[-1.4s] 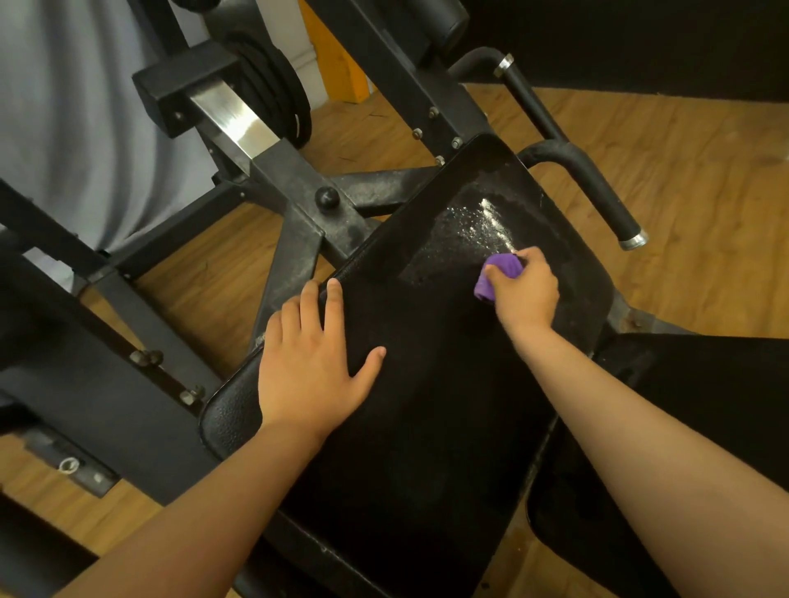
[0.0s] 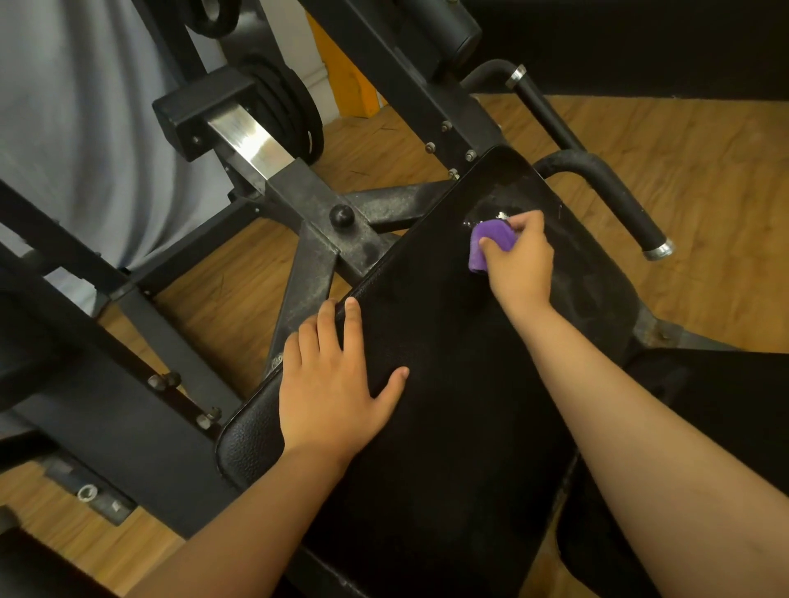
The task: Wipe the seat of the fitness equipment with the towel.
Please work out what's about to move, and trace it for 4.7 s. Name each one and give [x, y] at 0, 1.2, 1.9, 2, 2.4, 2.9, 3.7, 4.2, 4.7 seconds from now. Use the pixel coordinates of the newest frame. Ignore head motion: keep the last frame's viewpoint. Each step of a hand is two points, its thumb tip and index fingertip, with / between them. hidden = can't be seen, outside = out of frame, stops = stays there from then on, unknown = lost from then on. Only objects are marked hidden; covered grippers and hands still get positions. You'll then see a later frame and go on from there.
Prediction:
purple towel: [491, 243] [506, 241] [469, 220] [472, 199] [551, 227] [488, 243] [490, 271] [551, 272] [589, 275]
left hand: [400, 362]/[341, 305] [402, 363]/[344, 305] [425, 265]/[389, 252] [425, 264]/[390, 250] [425, 261]/[388, 249] stops
right hand: [488, 237]/[506, 223] [503, 237]/[519, 227] [464, 213]/[480, 197] [468, 195]/[482, 177] [550, 222]/[568, 215] [484, 238]/[496, 225] [483, 268]/[493, 251] [543, 269]/[556, 256] [590, 269]/[598, 261]

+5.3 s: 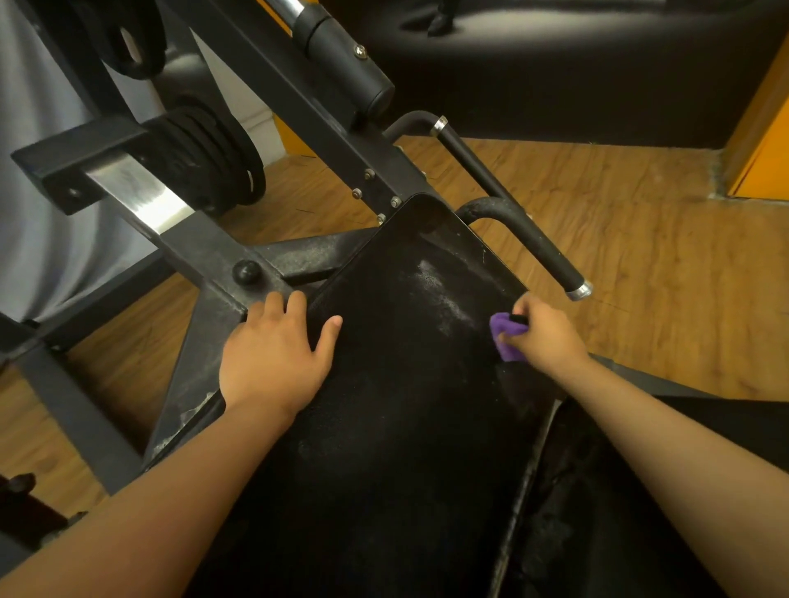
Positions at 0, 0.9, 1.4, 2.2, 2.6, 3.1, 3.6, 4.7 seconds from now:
purple towel: [508, 335] [521, 391] [549, 374] [528, 412] [518, 453] [507, 481] [488, 545] [526, 448]
right hand: [504, 327]/[512, 320] [507, 395]/[515, 374] [549, 370]/[552, 355] [535, 429]/[532, 407] [521, 470]/[521, 444] [508, 500]/[511, 473] [486, 566]/[488, 534] [524, 454]/[526, 436]

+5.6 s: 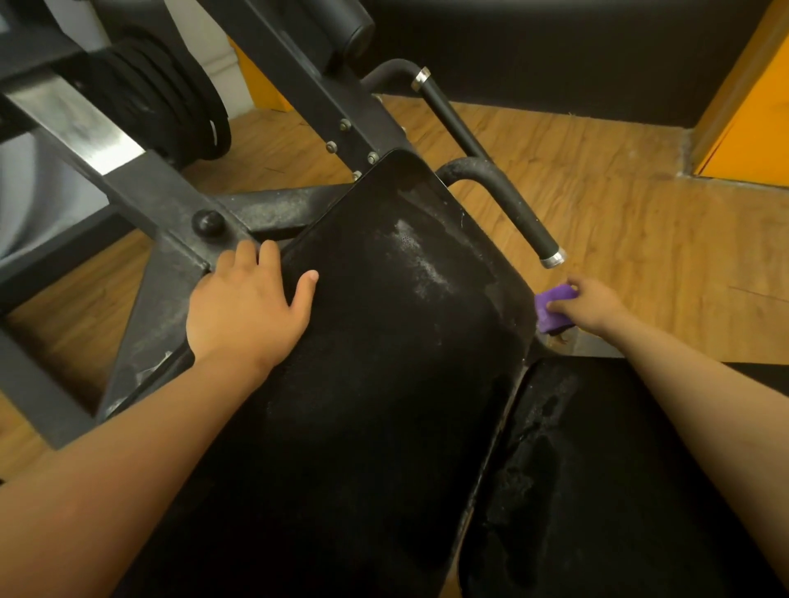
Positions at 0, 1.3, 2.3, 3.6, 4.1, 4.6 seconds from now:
purple towel: [555, 308] [516, 352] [529, 317] [499, 294] [514, 302] [487, 291]
right hand: [548, 305]/[558, 286] [517, 356]/[520, 345] [524, 313]/[536, 304] [499, 291]/[502, 287] [515, 299]/[516, 298] [479, 286]/[485, 276]

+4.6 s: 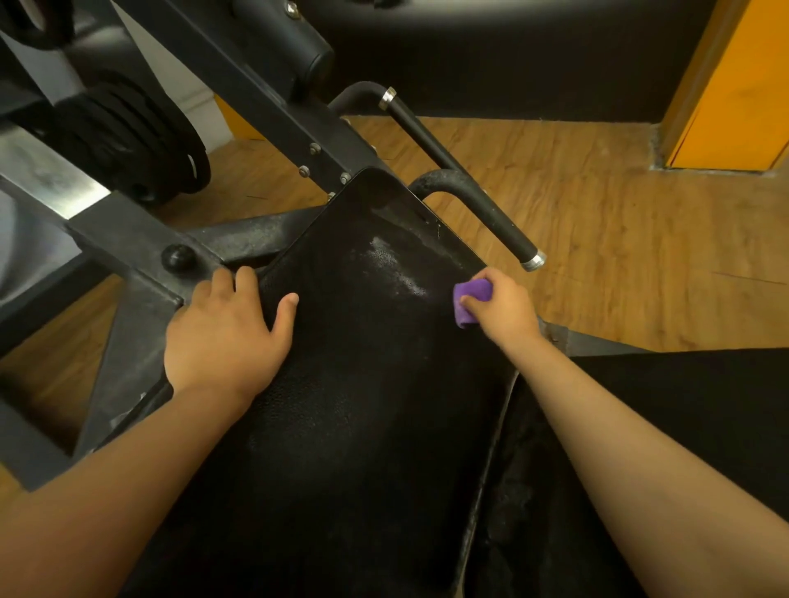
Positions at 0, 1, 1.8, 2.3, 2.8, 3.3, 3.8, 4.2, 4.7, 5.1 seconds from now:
purple towel: [470, 300] [439, 365] [438, 304] [437, 301] [428, 294] [393, 271] [378, 208] [420, 301] [345, 270] [352, 285]
right hand: [462, 296]/[466, 285] [426, 371]/[442, 362] [428, 308]/[444, 299] [426, 307]/[439, 298] [419, 304]/[433, 292] [381, 284]/[398, 270] [371, 218]/[384, 206] [408, 312]/[421, 299] [331, 282]/[349, 270] [340, 298]/[358, 282]

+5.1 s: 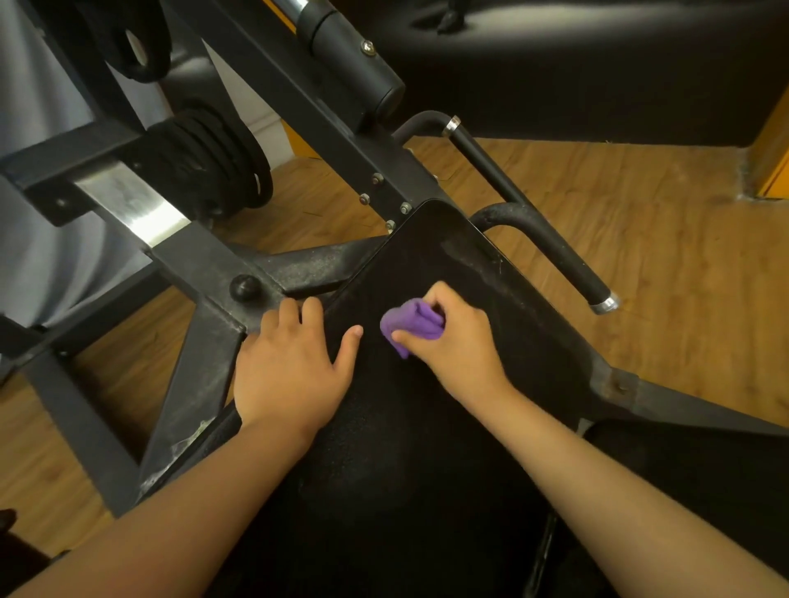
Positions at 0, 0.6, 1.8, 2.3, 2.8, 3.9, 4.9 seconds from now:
purple towel: [411, 324] [533, 278] [422, 226] [450, 211] [509, 252] [508, 299] [555, 361]
right hand: [398, 336]/[416, 321] [523, 279]/[536, 260] [417, 224]/[434, 205] [446, 203]/[461, 189] [509, 245]/[524, 233] [496, 299]/[509, 286] [554, 357]/[564, 350]

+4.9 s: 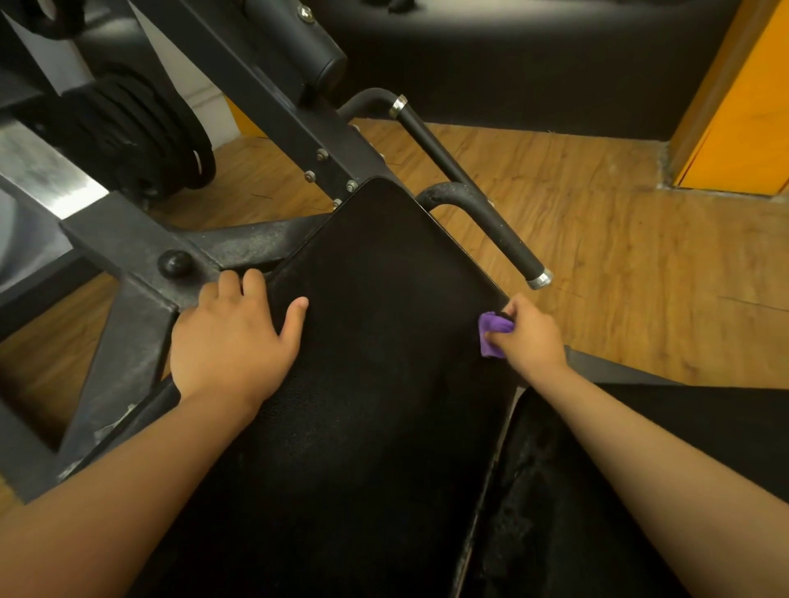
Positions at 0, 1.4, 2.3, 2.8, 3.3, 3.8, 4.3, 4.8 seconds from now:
purple towel: [494, 333] [508, 294] [493, 318] [524, 310] [541, 364] [536, 356] [519, 374] [413, 347]
right hand: [494, 330]/[502, 322] [500, 296]/[506, 288] [480, 321]/[491, 306] [526, 307]/[525, 297] [529, 367]/[549, 358] [521, 355]/[533, 341] [508, 376]/[521, 355] [395, 340]/[411, 333]

